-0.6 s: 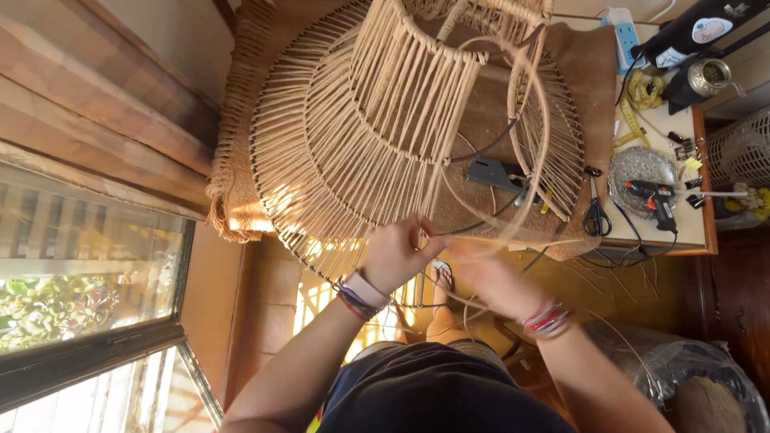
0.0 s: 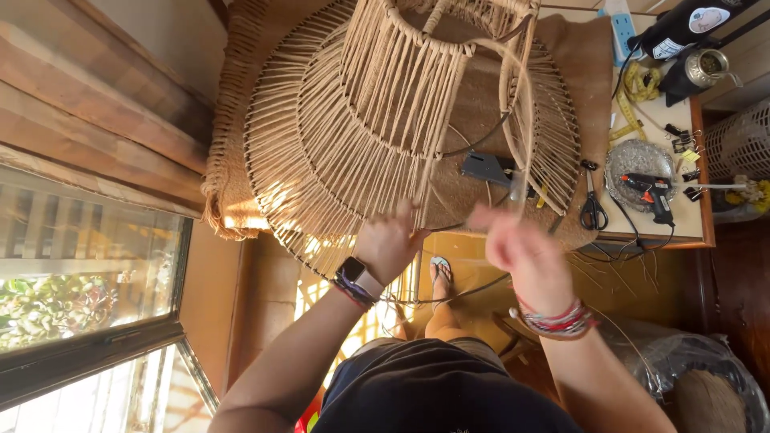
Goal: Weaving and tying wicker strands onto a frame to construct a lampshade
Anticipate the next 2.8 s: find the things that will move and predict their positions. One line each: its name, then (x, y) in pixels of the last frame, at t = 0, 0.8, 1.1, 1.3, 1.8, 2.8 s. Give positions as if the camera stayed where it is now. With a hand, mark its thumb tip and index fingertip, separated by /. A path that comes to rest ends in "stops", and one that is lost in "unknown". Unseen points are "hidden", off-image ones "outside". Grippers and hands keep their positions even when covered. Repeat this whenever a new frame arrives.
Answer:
tan wicker weaving strand: (526, 138) (440, 125) (450, 108) (446, 100) (444, 107) hidden
left hand: (432, 234)/(418, 220) (404, 218)/(418, 188) (422, 201)/(442, 151) (422, 191)/(437, 140) (437, 166)/(433, 127) (490, 2)/(478, 20)
right hand: (499, 241)/(474, 216) (485, 245)/(477, 218) (454, 119)/(453, 94) (443, 109)/(447, 99) (442, 112)/(435, 106) (471, 40)/(446, 9)

